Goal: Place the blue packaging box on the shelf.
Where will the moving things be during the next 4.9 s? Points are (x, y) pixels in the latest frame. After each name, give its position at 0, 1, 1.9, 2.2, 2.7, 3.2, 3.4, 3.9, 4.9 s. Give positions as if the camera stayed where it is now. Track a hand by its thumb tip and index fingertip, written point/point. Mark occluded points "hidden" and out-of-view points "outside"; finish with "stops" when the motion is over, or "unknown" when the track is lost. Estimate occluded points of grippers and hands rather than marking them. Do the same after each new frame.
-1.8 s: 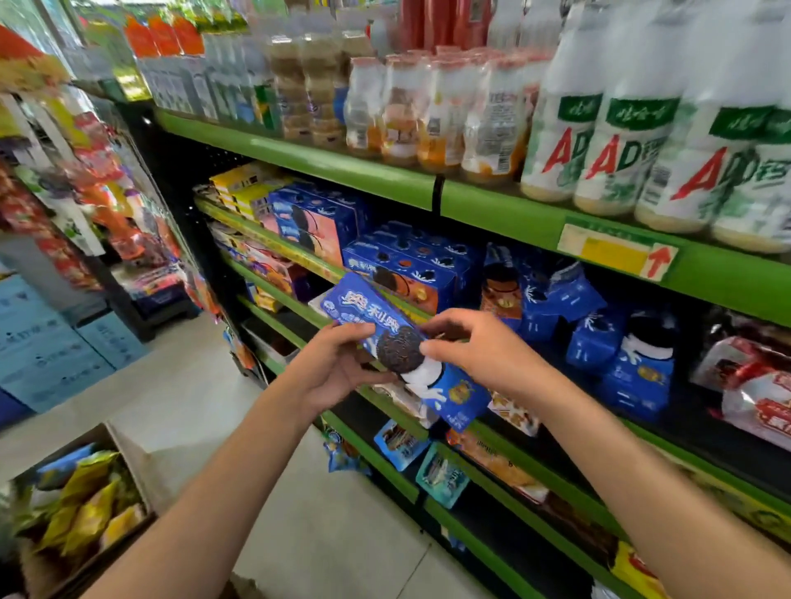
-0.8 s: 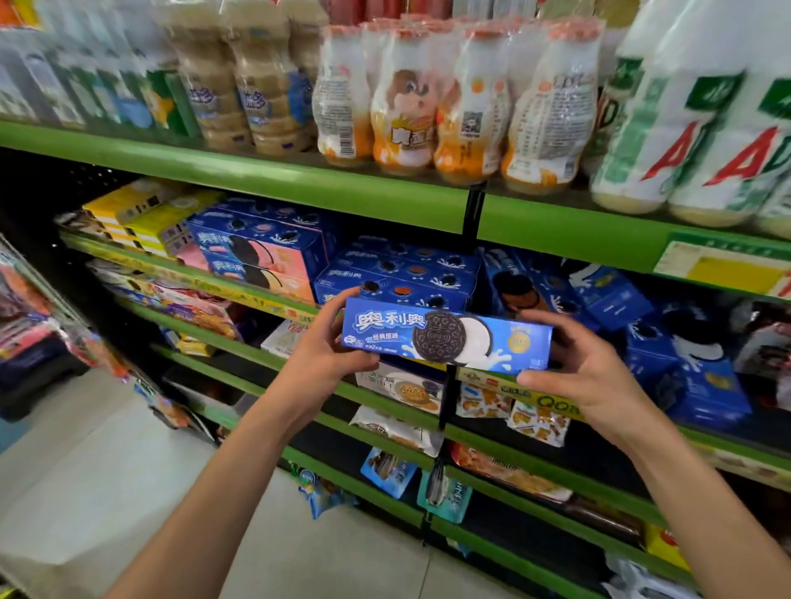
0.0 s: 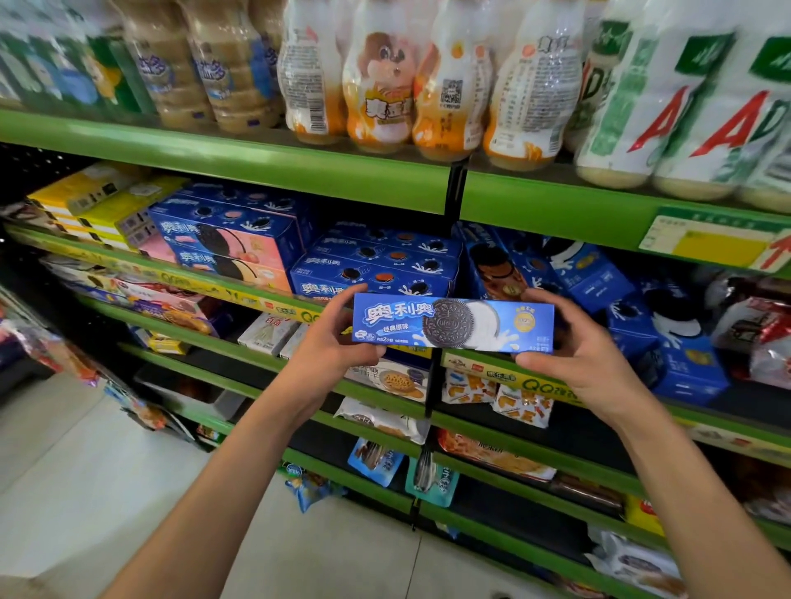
blue original Oreo box: (452, 325) (454, 335) (454, 333) (455, 332) (438, 321) (375, 266) (374, 268) (369, 264) (366, 264)
blue original Oreo box: (578, 267) (578, 267) (578, 267) (578, 267) (578, 267) (578, 267) (578, 267) (578, 267) (620, 279)
left hand: (385, 351)/(372, 287) (377, 366)/(380, 307) (374, 360)/(381, 303) (369, 328)/(367, 305) (340, 302)/(344, 279) (300, 292)/(305, 270) (330, 291)/(337, 260) (360, 290)/(372, 244) (516, 324)/(521, 298)
right hand: (519, 362)/(526, 292) (525, 380)/(522, 317) (520, 373)/(523, 308) (530, 331)/(524, 299) (511, 355)/(513, 303) (422, 293)/(439, 240) (422, 291)/(440, 230) (421, 299)/(444, 231) (621, 312)/(641, 268)

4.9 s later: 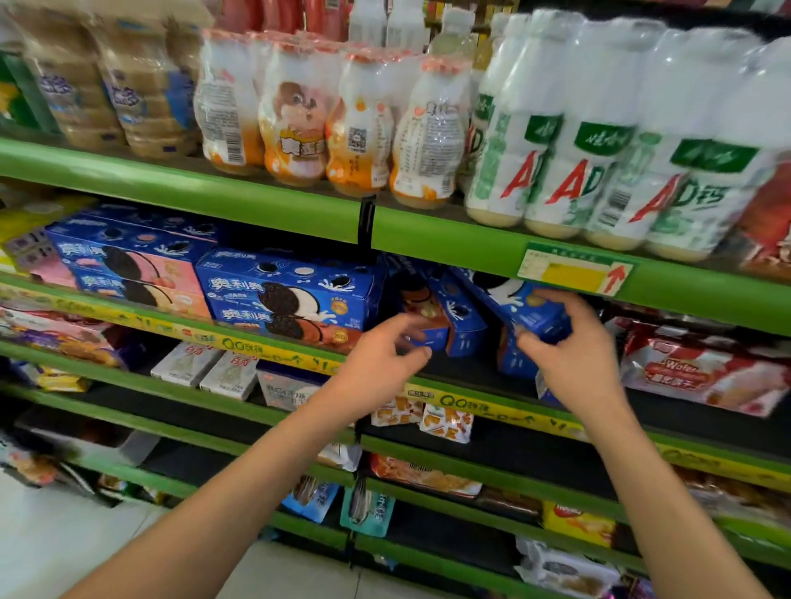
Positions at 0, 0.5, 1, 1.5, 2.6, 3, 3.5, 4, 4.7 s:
blue original Oreo box: (513, 303) (581, 370) (583, 386) (589, 386) (579, 383) (576, 384) (578, 385) (569, 389) (558, 386)
left hand: (429, 344)/(433, 320) (472, 381)/(461, 325) (506, 400)/(473, 342) (502, 388)/(481, 339) (486, 358)/(470, 335) (482, 362)/(462, 335) (480, 361)/(465, 336) (473, 410)/(462, 341) (460, 415)/(461, 362)
right hand: (516, 331)/(528, 293) (631, 422)/(629, 349) (603, 418)/(616, 356) (600, 414)/(621, 360) (611, 372)/(607, 353) (628, 382)/(606, 351) (629, 384)/(608, 358) (608, 427)/(610, 358) (599, 422)/(600, 360)

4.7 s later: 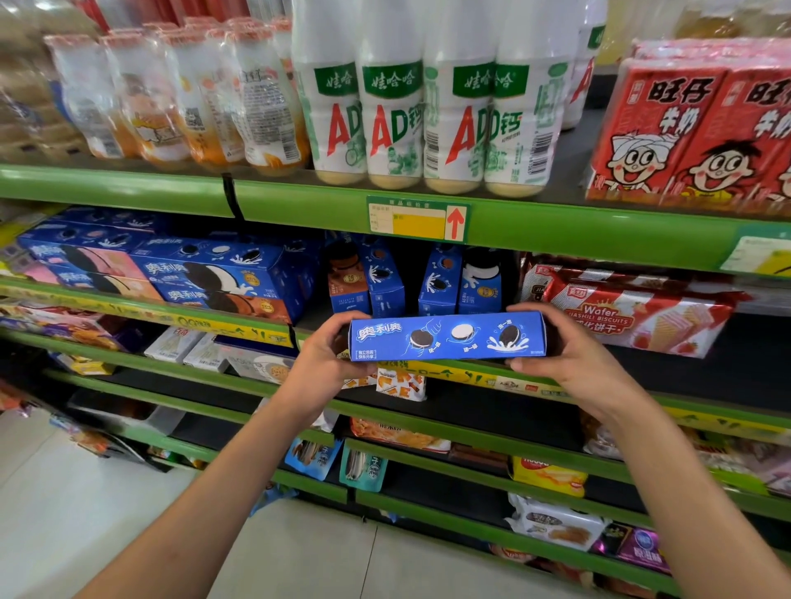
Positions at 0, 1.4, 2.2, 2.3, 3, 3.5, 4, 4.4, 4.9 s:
blue original Oreo box: (447, 337) (447, 336) (398, 296) (391, 284) (277, 247) (228, 234) (220, 233) stops
left hand: (376, 372)/(371, 322) (376, 372)/(373, 323) (262, 287)/(270, 276) (226, 280)/(237, 271) (229, 300)/(237, 257) (231, 296)/(239, 256) (222, 290)/(237, 261) (314, 336)/(327, 325) (332, 307)/(338, 289)
right hand: (508, 371)/(508, 310) (507, 371)/(508, 309) (457, 332)/(468, 273) (441, 312)/(457, 258) (319, 270)/(334, 236) (321, 282)/(269, 229) (309, 285)/(295, 222) (323, 298)/(378, 256) (357, 302)/(403, 252)

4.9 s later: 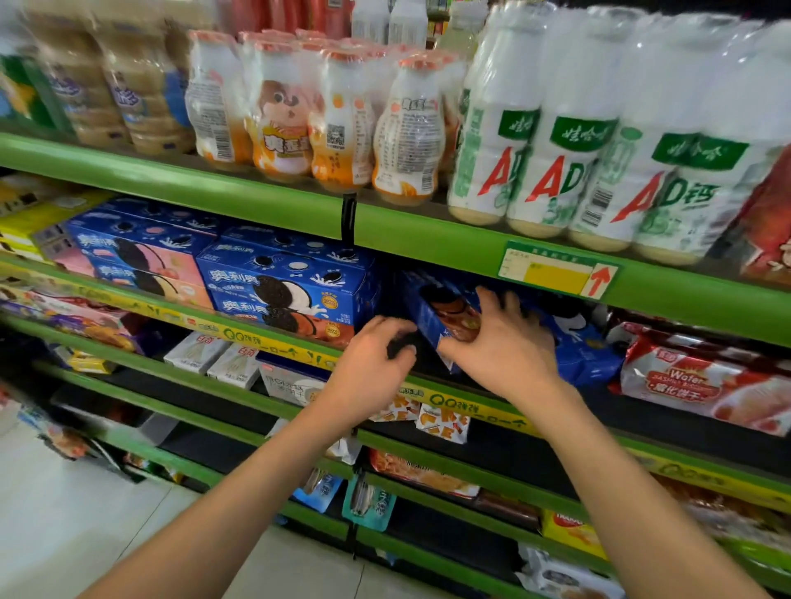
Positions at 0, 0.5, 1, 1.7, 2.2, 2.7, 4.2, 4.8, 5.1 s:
blue and brown chocolate Oreo box: (447, 317) (473, 358) (473, 389) (446, 394) (474, 390) (484, 388) (504, 387) stops
blue and brown chocolate Oreo box: (484, 309) (510, 330) (524, 357) (520, 342) (501, 341) (502, 334) stops
left hand: (411, 342)/(415, 322) (450, 310)/(431, 328) (463, 356)/(475, 351) (437, 392)/(451, 380) (469, 393)/(481, 373) (456, 368)/(463, 359) (423, 325)/(421, 338) stops
right hand: (438, 340)/(481, 291) (525, 402)/(529, 313) (549, 456)/(537, 352) (592, 377)/(593, 360) (570, 381)/(562, 331) (556, 409)/(563, 334) (584, 373)/(586, 322) (582, 375)/(582, 323) (574, 380)/(580, 326)

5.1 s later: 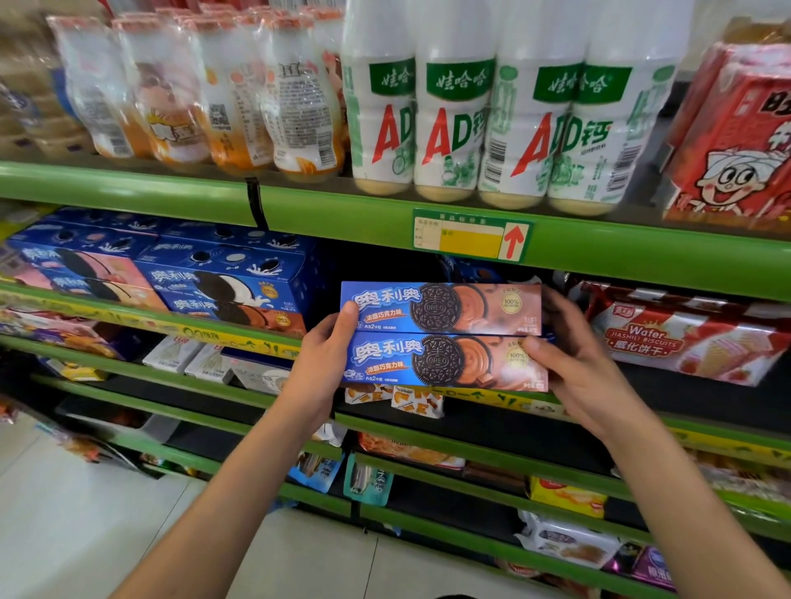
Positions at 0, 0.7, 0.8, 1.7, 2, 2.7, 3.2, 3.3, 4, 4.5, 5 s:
blue and brown chocolate Oreo box: (441, 309) (441, 309) (441, 310) (441, 311) (444, 315) (469, 321) (476, 320) (476, 319) (470, 321) (471, 320) (481, 296)
left hand: (357, 305)/(367, 317) (356, 306)/(368, 318) (356, 305)/(369, 319) (357, 308)/(367, 320) (365, 314)/(370, 319) (362, 347)/(350, 295) (367, 350)/(353, 291) (368, 345)/(356, 294) (352, 312)/(362, 316) (356, 311)/(364, 315) (349, 297)/(355, 302)
right hand: (523, 346)/(532, 290) (524, 345)/(530, 291) (523, 345)/(530, 290) (529, 334)/(532, 288) (522, 332)/(526, 290) (537, 374)/(550, 313) (541, 375)/(556, 314) (542, 377)/(553, 315) (537, 375)/(550, 314) (538, 377)/(549, 314) (558, 330)/(555, 304)

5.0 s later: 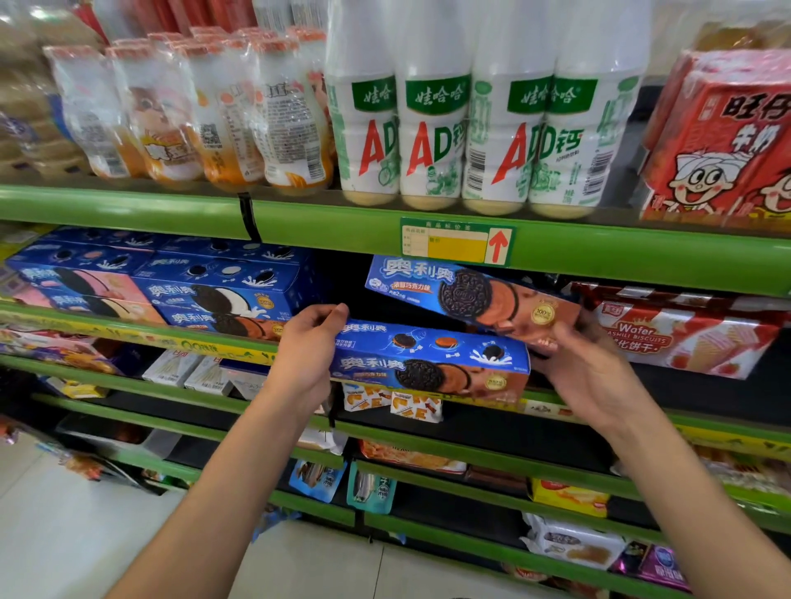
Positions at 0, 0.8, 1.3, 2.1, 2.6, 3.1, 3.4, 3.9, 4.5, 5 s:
blue and brown chocolate Oreo box: (429, 364) (434, 356) (431, 357) (433, 377) (439, 364) (435, 364) (441, 330) (399, 253) (380, 267) (366, 261)
blue and brown chocolate Oreo box: (472, 300) (463, 298) (457, 304) (451, 328) (453, 320) (449, 321) (450, 292) (411, 235) (388, 245) (369, 241)
left hand: (344, 305)/(349, 310) (355, 305)/(369, 316) (372, 337)/(364, 309) (369, 351)/(367, 318) (376, 360)/(361, 311) (364, 369)/(355, 313) (352, 342)/(340, 300) (247, 297)/(250, 284) (282, 301)/(274, 263) (284, 304)/(275, 256)
right hand: (548, 330)/(544, 305) (534, 287)/(531, 289) (533, 316)/(532, 283) (510, 377)/(500, 335) (503, 402)/(503, 329) (489, 405)/(504, 342) (488, 366)/(508, 301) (420, 263)/(454, 242) (390, 287)/(399, 238) (364, 270)/(383, 230)

